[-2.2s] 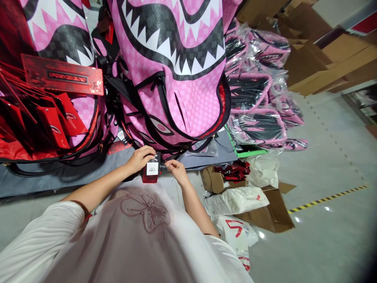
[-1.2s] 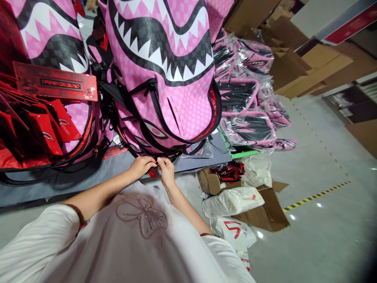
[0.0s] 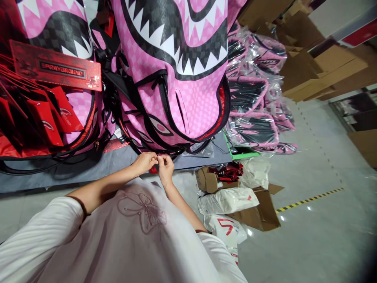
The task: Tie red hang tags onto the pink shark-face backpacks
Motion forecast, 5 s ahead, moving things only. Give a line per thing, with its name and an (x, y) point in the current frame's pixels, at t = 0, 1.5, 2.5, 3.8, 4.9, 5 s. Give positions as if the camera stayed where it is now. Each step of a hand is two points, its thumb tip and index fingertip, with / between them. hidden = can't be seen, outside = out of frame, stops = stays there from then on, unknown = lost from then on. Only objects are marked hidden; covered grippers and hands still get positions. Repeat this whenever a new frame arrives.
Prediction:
left hand: (156, 161)/(156, 162) (155, 161)/(155, 162) (155, 163)/(154, 162) (154, 162)/(154, 162) outside outside
right hand: (160, 157)/(159, 159) (157, 158)/(158, 159) (157, 159)/(158, 160) (155, 158)/(157, 161) (153, 164)/(155, 170) (151, 164)/(153, 170)

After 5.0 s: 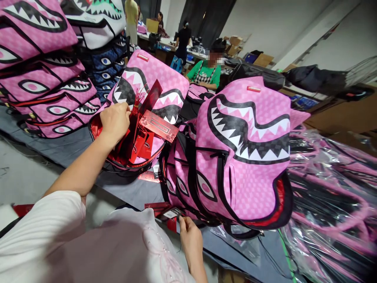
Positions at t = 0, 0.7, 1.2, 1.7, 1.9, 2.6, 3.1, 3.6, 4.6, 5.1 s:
red hang tag set with barcode label: hidden (115, 138) (106, 141) (130, 153) (169, 187) (175, 218) (173, 218) (171, 214) (176, 225) hidden
left hand: (130, 112)/(129, 111) (130, 112)/(129, 116) (124, 116)/(121, 119) (149, 130)/(141, 129) (191, 168)/(182, 163) (192, 204)/(191, 204) (199, 206)/(201, 208) (206, 215)/(206, 215) (210, 224)/(215, 227) (212, 227)/(210, 227)
right hand: (182, 216)/(179, 223) (147, 119)/(145, 122) (138, 96)/(143, 106) (166, 129)/(157, 127) (173, 186)/(169, 172) (220, 239)/(222, 230) (222, 232)/(226, 222) (227, 234)/(221, 234) (227, 237)/(220, 238) (226, 229)/(220, 229)

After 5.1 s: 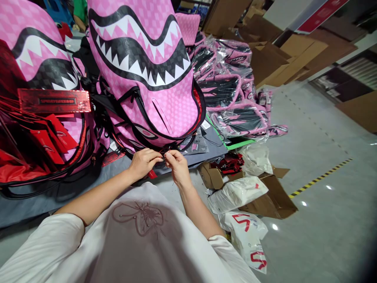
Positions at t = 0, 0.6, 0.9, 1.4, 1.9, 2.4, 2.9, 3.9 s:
left hand: (162, 158)/(162, 159) (161, 157)/(160, 159) (160, 157)/(161, 158) (159, 156)/(161, 156) (159, 156)/(160, 156) (158, 155)/(159, 155) (158, 154)/(160, 155) (165, 153)/(162, 151)

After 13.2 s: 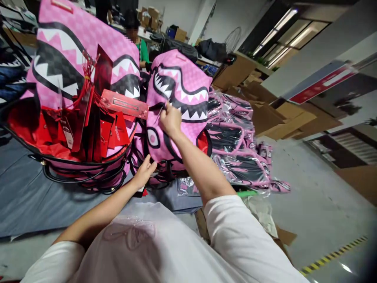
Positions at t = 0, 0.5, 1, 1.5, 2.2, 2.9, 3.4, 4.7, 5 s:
pink shark-face backpack: (178, 110) (272, 90) (172, 107) (180, 108) (182, 93) stops
red hang tag set with barcode label: hidden hidden hidden hidden (35, 127) (32, 121) (27, 120) (6, 122) outside
left hand: (158, 162)/(154, 153) (218, 174)/(215, 164) (150, 153)/(149, 154) (143, 174)/(142, 162) outside (85, 77)/(83, 76) (78, 82)/(74, 76) (74, 82)/(71, 71) (62, 81)/(61, 59)
right hand: (165, 115)/(161, 111) (273, 109)/(254, 114) (150, 109)/(149, 107) (157, 118)/(156, 113) (98, 93)/(102, 95) (69, 84)/(72, 87) (66, 90)/(69, 90) (53, 91)/(76, 94) (52, 87)/(67, 93)

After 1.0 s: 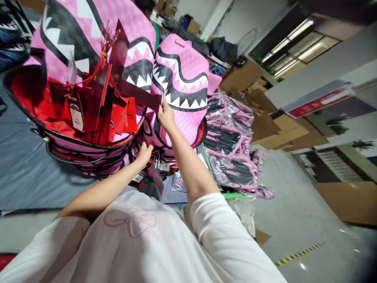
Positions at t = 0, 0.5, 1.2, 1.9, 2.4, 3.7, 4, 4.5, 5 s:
pink shark-face backpack: (180, 98) (188, 100) (193, 84) stops
red hang tag set with barcode label: hidden hidden (43, 90) (35, 84) (30, 82) (7, 78) outside outside hidden
left hand: (154, 142)/(152, 142) (146, 161)/(146, 149) outside (97, 45)/(94, 42) (89, 48)/(85, 40) (84, 48)/(82, 34) (71, 43)/(72, 15) (19, 44)/(45, 58) outside
right hand: (161, 95)/(161, 92) (169, 105)/(166, 100) (116, 62)/(118, 67) (78, 49)/(81, 53) (75, 56)/(78, 56) (68, 47)/(92, 58) (65, 44)/(80, 55) (70, 16)/(73, 27) unknown

